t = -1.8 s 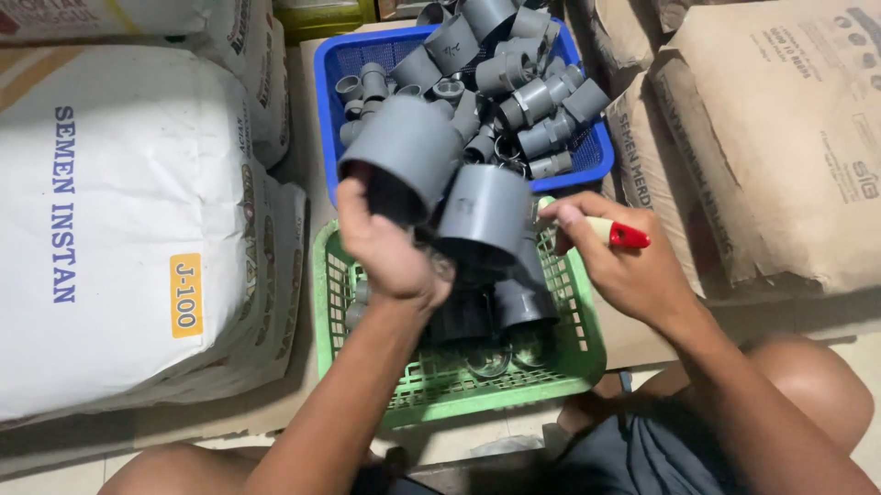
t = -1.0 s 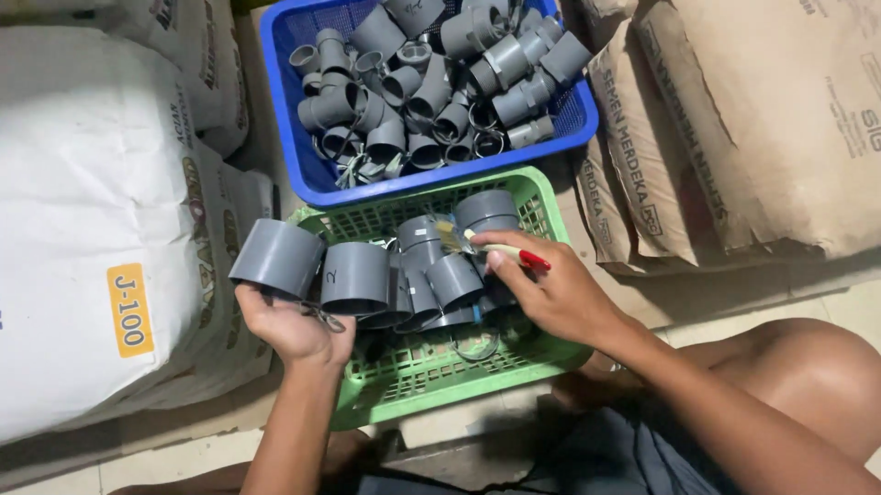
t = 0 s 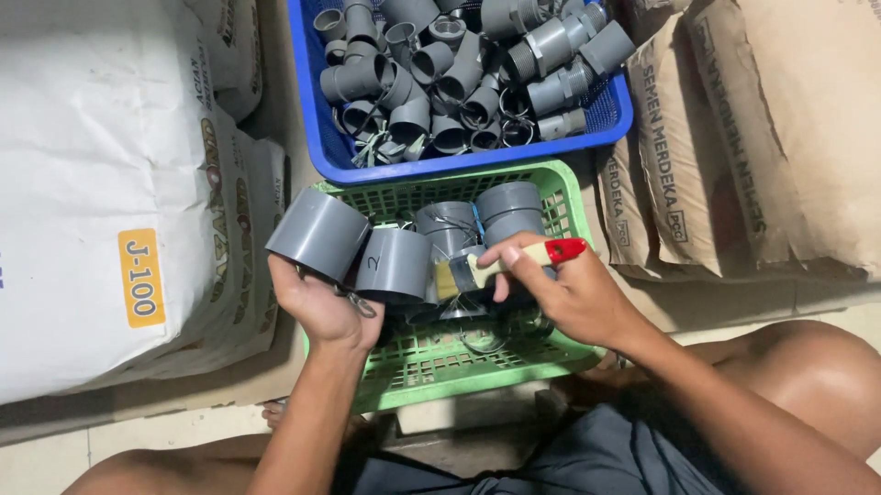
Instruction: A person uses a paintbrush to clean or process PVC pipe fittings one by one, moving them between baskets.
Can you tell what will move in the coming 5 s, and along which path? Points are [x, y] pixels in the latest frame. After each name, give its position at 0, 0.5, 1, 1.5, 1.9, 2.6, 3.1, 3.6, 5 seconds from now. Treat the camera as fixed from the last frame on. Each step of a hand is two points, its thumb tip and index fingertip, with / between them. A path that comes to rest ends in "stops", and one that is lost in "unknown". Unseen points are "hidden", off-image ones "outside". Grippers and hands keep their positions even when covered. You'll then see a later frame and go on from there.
paintbrush with cream and red handle: [504, 264] [501, 269] [489, 271] [553, 200] [515, 231] [462, 196] [322, 151] [210, 181] [424, 231]
tied bunch of grey PVC pipe sockets: [385, 261] [399, 261] [402, 259] [407, 255] [487, 298] [488, 276] [488, 234] [539, 199] [546, 274]
left hand: [282, 243]/[321, 212] [313, 241]/[341, 206] [323, 247]/[358, 223] [326, 237]/[366, 212] [476, 311]/[505, 255] [468, 285]/[491, 228] [348, 200]/[370, 173] [242, 181]/[225, 174] [431, 230]/[431, 221]
right hand: [508, 253]/[482, 267] [501, 266]/[498, 282] [483, 277]/[481, 282] [600, 175]/[552, 178] [503, 242]/[494, 217] [498, 330]/[490, 218] [533, 255]/[542, 174] [659, 315]/[724, 149] [594, 334]/[579, 262]

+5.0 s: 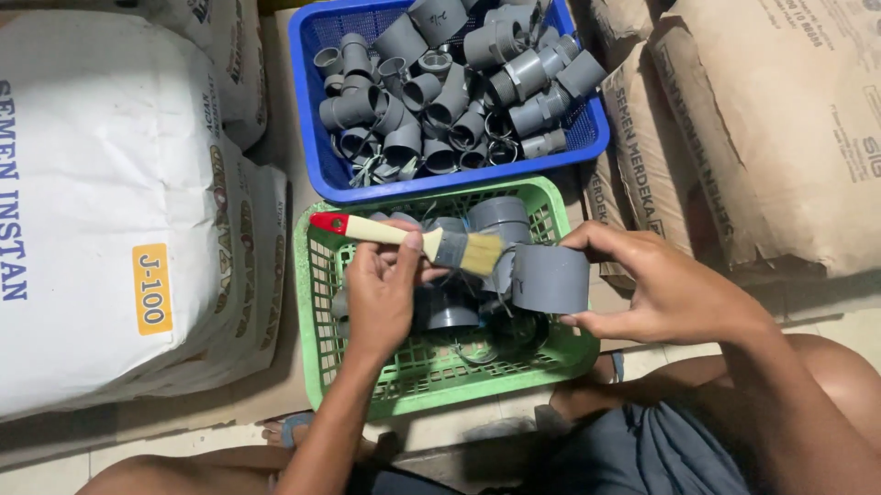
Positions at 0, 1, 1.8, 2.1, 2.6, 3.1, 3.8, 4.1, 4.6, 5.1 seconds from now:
paintbrush with cream and red handle: [410, 239] [422, 246] [336, 225] [396, 229] [363, 228] [332, 225] [387, 229] [373, 230] [433, 250] [364, 229]
tied bunch of grey PVC pipe sockets: [523, 275] [515, 280] [493, 269] [508, 262] [492, 256] [497, 251] [516, 255] [499, 253] [521, 263] [496, 257]
left hand: [416, 238]/[417, 231] [427, 245]/[431, 242] [336, 227]/[337, 224] [403, 225]/[405, 218] [366, 226]/[370, 226] [339, 226]/[344, 223] [388, 225]/[391, 221] [378, 231]/[379, 229] [445, 251]/[453, 244] [373, 231]/[376, 227]
right hand: [569, 329]/[552, 263] [567, 335]/[541, 257] [585, 323]/[563, 259] [583, 309]/[553, 232] [590, 301]/[563, 224] [594, 292]/[569, 213] [594, 301]/[561, 222] [588, 304]/[553, 229] [570, 302]/[538, 234] [593, 309]/[559, 226]

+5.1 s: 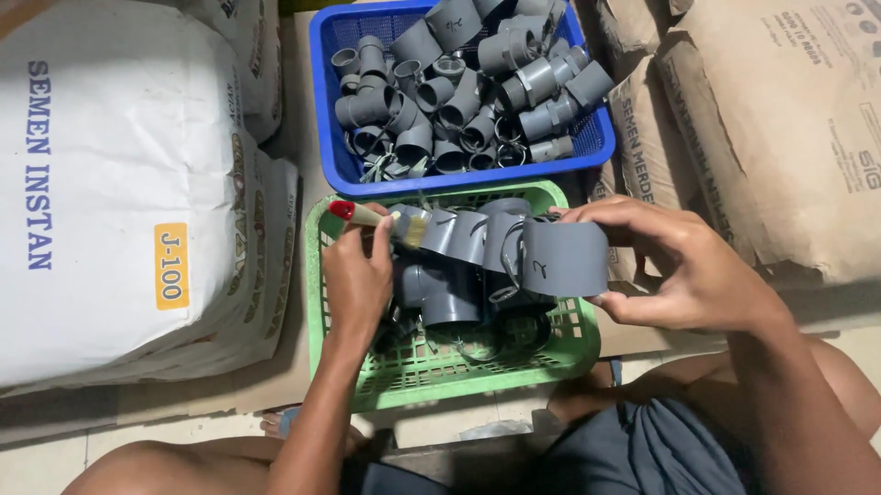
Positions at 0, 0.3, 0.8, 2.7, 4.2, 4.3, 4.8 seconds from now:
paintbrush with cream and red handle: [377, 220] [440, 236] [448, 239] [417, 229] [488, 298] [502, 276] [504, 210]
tied bunch of grey PVC pipe sockets: [507, 247] [533, 265] [538, 270] [653, 231] [460, 250] [448, 240] [398, 246]
left hand: [386, 222]/[389, 219] [451, 236]/[459, 235] [457, 237]/[464, 233] [397, 200]/[427, 220] [450, 252]/[454, 216] [414, 251]/[421, 204] [302, 243]/[325, 207]
right hand: [598, 301]/[569, 219] [574, 302]/[545, 236] [576, 313]/[547, 240] [706, 294]/[764, 168] [494, 277]/[476, 277] [524, 251]/[506, 245] [553, 211]/[525, 207]

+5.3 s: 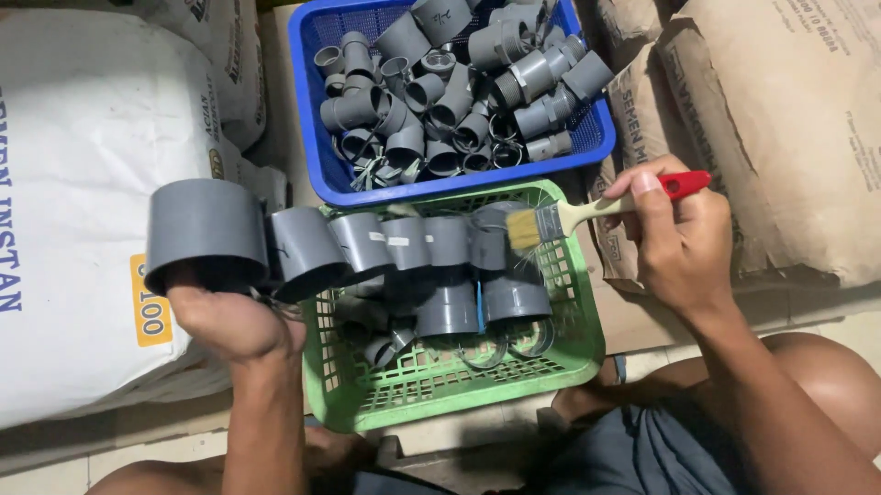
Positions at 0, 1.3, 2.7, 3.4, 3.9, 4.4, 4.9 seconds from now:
paintbrush with cream and red handle: [599, 208] [588, 221] [510, 244] [585, 219] [584, 227] [562, 253] [555, 254]
tied bunch of grey PVC pipe sockets: [314, 247] [416, 259] [407, 244] [422, 264] [436, 270] [433, 260] [434, 246]
left hand: [181, 255]/[198, 211] [318, 253]/[346, 218] [317, 231]/[358, 207] [327, 265]/[364, 233] [369, 288]/[369, 244] [362, 256]/[393, 219] [392, 260]/[411, 231]
right hand: [646, 175]/[613, 200] [651, 233]/[609, 225] [502, 290]/[495, 230] [573, 236]/[562, 204] [664, 183]/[597, 210] [627, 211]/[575, 239] [633, 219]/[575, 242]

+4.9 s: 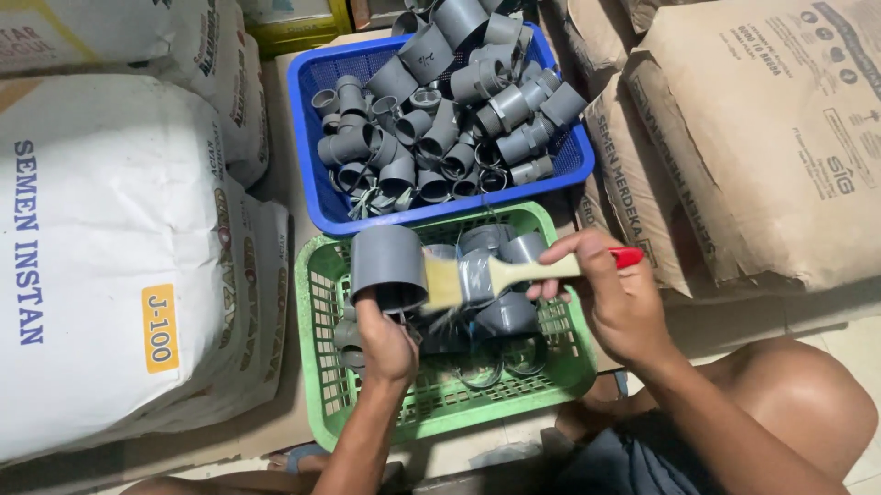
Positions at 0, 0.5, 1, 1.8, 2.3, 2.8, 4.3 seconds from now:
paintbrush with cream and red handle: [523, 272] [526, 267] [538, 273] [561, 240] [516, 251] [563, 264] [548, 265]
left hand: [380, 285]/[398, 257] [392, 297]/[398, 259] [399, 294]/[391, 266] [317, 275]/[360, 240] [311, 277]/[351, 242] [312, 275]/[353, 241] [348, 279]/[382, 257]
right hand: [588, 238]/[541, 261] [584, 236]/[545, 254] [594, 230]/[552, 259] [569, 214]/[572, 242] [564, 220]/[530, 243] [571, 224]/[573, 260] [583, 226]/[562, 264]

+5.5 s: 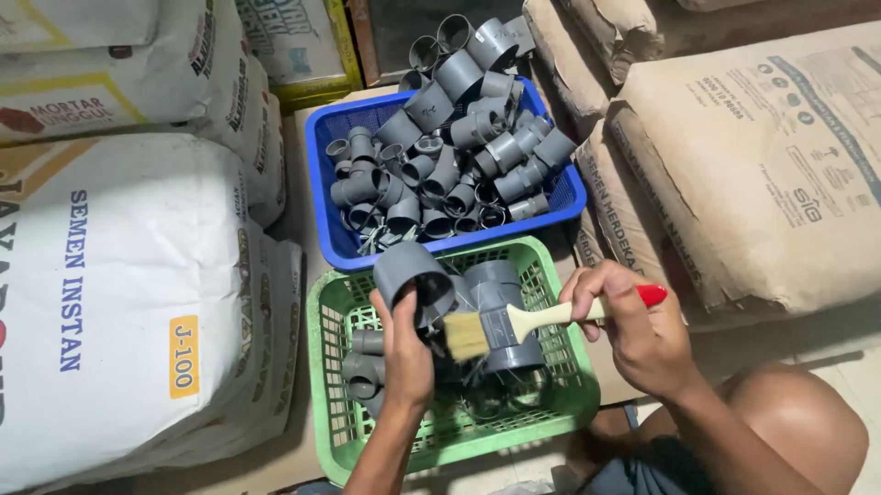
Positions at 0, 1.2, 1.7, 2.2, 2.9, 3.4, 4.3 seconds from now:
paintbrush with cream and red handle: [545, 318] hidden [547, 289] [525, 282] [518, 285] [509, 299] [525, 269]
tied bunch of grey PVC pipe sockets: [424, 289] [422, 293] [417, 303] [406, 309] [407, 299] [407, 300] [420, 291]
left hand: [405, 295]/[384, 288] [401, 284]/[403, 284] [369, 307]/[399, 278] [327, 309]/[345, 275] [328, 294]/[350, 269] [330, 296]/[357, 270] [392, 303]/[402, 279]
right hand: [608, 279]/[574, 314] [489, 491]/outside [592, 229]/[547, 258] [535, 253]/[517, 282] [542, 275]/[523, 276] [537, 276]/[516, 284] [589, 249]/[550, 254]

